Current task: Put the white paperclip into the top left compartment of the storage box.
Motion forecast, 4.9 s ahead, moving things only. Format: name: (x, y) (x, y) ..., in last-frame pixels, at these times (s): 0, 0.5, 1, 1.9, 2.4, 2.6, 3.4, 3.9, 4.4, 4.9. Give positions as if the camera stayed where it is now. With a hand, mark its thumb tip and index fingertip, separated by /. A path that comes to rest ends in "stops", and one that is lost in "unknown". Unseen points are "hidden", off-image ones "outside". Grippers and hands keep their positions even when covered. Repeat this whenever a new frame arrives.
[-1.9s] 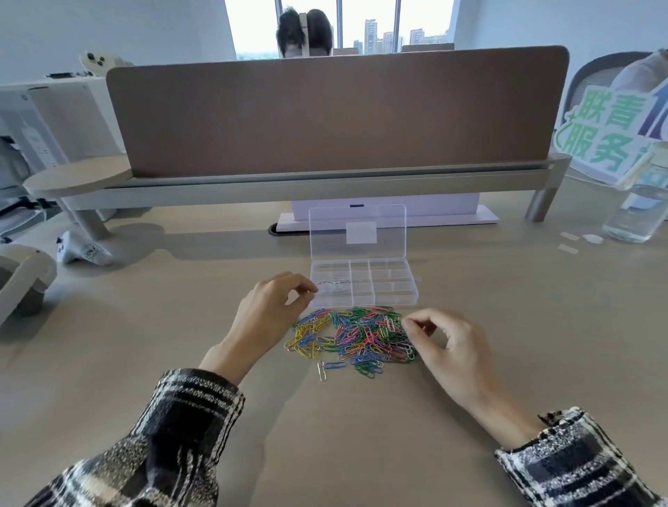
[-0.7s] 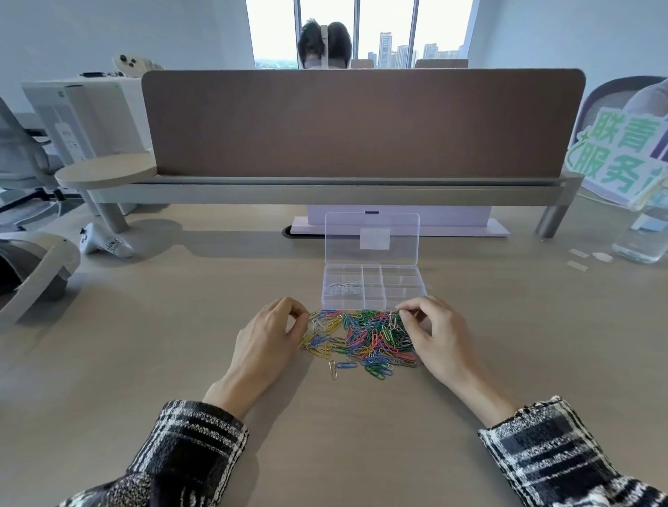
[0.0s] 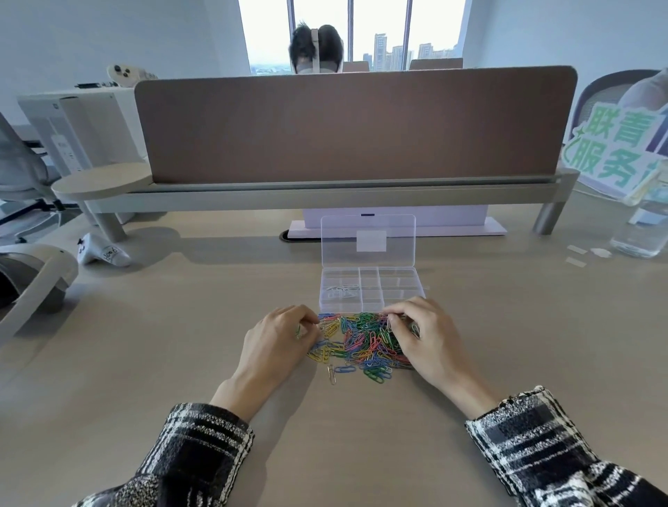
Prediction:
white paperclip: hidden hidden hidden hidden hidden hidden hidden hidden (329, 326) (351, 311)
left hand: (316, 324)/(316, 319) (306, 315)/(312, 311) (317, 325)/(316, 324) (318, 314)/(322, 317) (316, 318)/(319, 321) (316, 317)/(313, 322) (319, 317)/(317, 318) (320, 316)/(322, 320) (323, 322)/(336, 320) (344, 307)/(354, 309)
right hand: (392, 317)/(383, 314) (393, 316)/(383, 315) (407, 316)/(395, 313) (394, 316)/(390, 314) (396, 313)/(390, 311) (394, 315)/(389, 313) (396, 312)/(392, 312) (395, 313)/(390, 312) (394, 313)/(391, 313) (389, 316)/(384, 314)

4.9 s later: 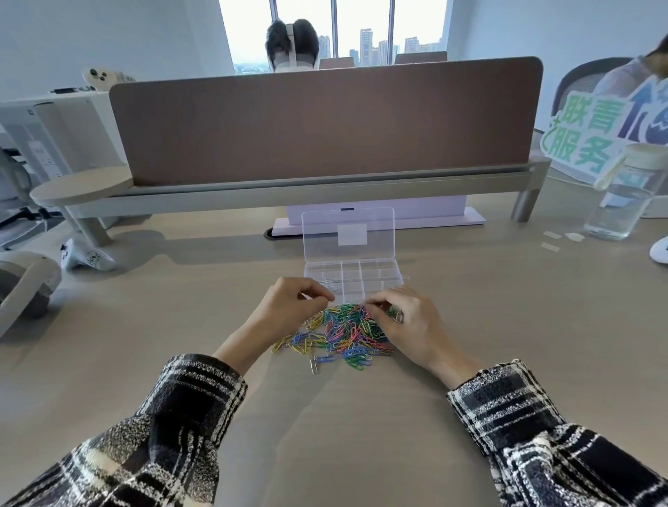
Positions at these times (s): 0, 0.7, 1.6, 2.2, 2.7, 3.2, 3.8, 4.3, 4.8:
white paperclip: hidden hidden hidden hidden (349, 310) (343, 297) hidden hidden hidden
left hand: (325, 299)/(334, 300) (322, 298)/(327, 292) (296, 313)/(295, 317) (299, 312)/(294, 316) (338, 315)/(346, 315) (339, 297)/(342, 298) (277, 285)/(284, 285) (297, 318)/(306, 315) (345, 335)/(359, 326)
right hand: (368, 305)/(363, 304) (365, 303)/(364, 305) (366, 303)/(364, 308) (367, 304)/(362, 305) (359, 312)/(354, 306) (362, 305)/(362, 296) (386, 302)/(379, 305) (381, 315)/(370, 311) (376, 331)/(372, 321)

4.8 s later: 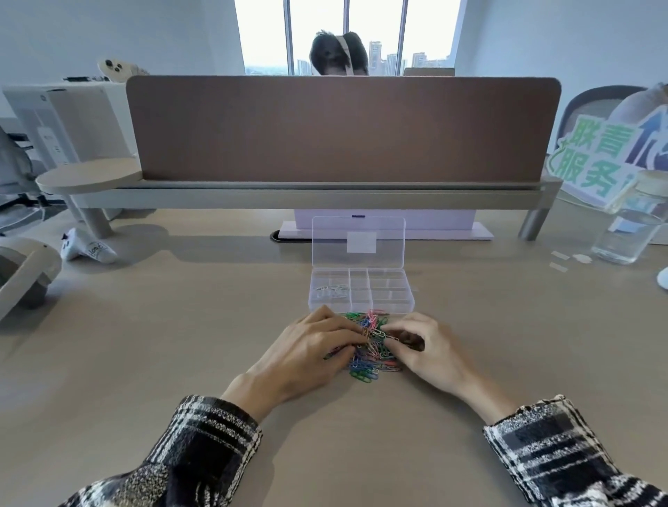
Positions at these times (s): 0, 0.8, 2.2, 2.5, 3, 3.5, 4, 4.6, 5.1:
left hand: (353, 344)/(368, 336) (338, 334)/(340, 331) (329, 322)/(330, 322) (336, 325)/(338, 322) (345, 328)/(349, 323) (344, 326)/(348, 322) (338, 321)/(340, 323) (328, 314)/(329, 319) (336, 319)/(340, 324)
right hand: (384, 342)/(380, 331) (391, 331)/(384, 330) (372, 335)/(369, 322) (370, 328)/(367, 317) (355, 331)/(355, 312) (351, 332)/(355, 307) (355, 326)/(359, 318) (358, 339)/(361, 339) (350, 324)/(351, 324)

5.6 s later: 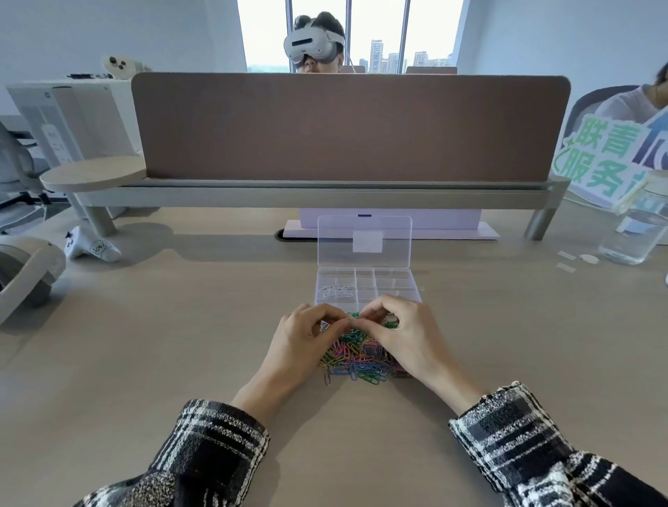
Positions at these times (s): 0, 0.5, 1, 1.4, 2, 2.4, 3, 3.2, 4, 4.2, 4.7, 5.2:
white paperclip: (351, 319) (336, 284) hidden hidden hidden hidden hidden hidden hidden hidden hidden hidden
white paperclip: hidden hidden hidden hidden hidden hidden hidden hidden (399, 309) (405, 305) (411, 305) (375, 276)
white paperclip: hidden hidden hidden hidden hidden hidden hidden hidden hidden hidden (359, 310) (336, 282)
left hand: (347, 321)/(349, 322) (336, 276)/(334, 281) (364, 325)/(372, 317) (375, 320)/(376, 310) (363, 310)/(361, 314) (342, 307)/(351, 306) (361, 316)/(366, 315) (350, 316)/(359, 317) (366, 320)/(369, 312) (368, 318)/(370, 313) (355, 307)/(357, 311) (334, 280)/(335, 284)
right hand: (351, 321)/(360, 319) (403, 327)/(402, 330) (411, 328)/(402, 323) (401, 330)/(392, 325) (401, 317)/(399, 316) (384, 318)/(376, 312) (395, 321)/(390, 317) (393, 320)/(388, 318) (399, 313)/(395, 308) (407, 309)/(401, 307) (408, 309)/(402, 304) (370, 281)/(367, 278)

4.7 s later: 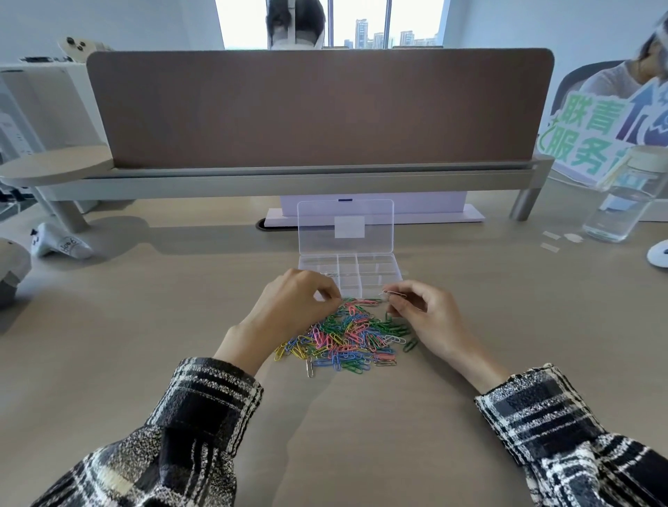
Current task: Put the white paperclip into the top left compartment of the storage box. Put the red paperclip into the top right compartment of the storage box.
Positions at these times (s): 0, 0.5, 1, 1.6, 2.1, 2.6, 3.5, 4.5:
white paperclip: (394, 293) (356, 265) (328, 262) hidden hidden hidden hidden hidden
white paperclip: (341, 300) (317, 272) (302, 263) hidden hidden hidden hidden hidden
left hand: (337, 297)/(340, 300) (315, 269)/(316, 274) (296, 262)/(304, 262) (322, 296)/(330, 295) (363, 324)/(373, 312) (339, 309)/(345, 308) (371, 308)/(376, 312) (372, 321)/(375, 321)
right hand: (391, 297)/(384, 291) (352, 269)/(349, 266) (327, 264)/(326, 260) (366, 278)/(358, 275) (388, 343)/(389, 333) (388, 338)/(390, 332) (398, 323)/(403, 324) (399, 325)/(403, 325)

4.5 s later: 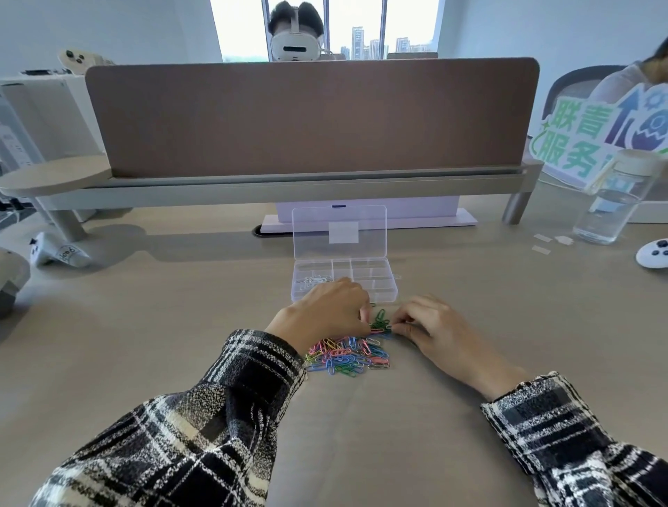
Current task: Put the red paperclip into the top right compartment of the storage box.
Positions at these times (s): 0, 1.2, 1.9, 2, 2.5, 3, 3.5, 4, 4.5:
white paperclip: hidden (378, 309) (384, 302) (383, 304) (382, 309) (350, 291) (314, 275) hidden hidden
left hand: (366, 324)/(369, 325) (367, 307)/(370, 312) (373, 299)/(376, 304) (372, 299)/(379, 302) (379, 308)/(382, 305) (344, 289)/(349, 289) (310, 269)/(313, 268) (349, 327)/(361, 325) (345, 325)/(349, 325)
right hand: (393, 328)/(396, 328) (395, 315)/(388, 309) (392, 307)/(388, 296) (389, 308)/(388, 297) (384, 314)/(390, 299) (387, 303)/(387, 298) (392, 305)/(389, 304) (382, 338)/(375, 334) (366, 341)/(369, 336)

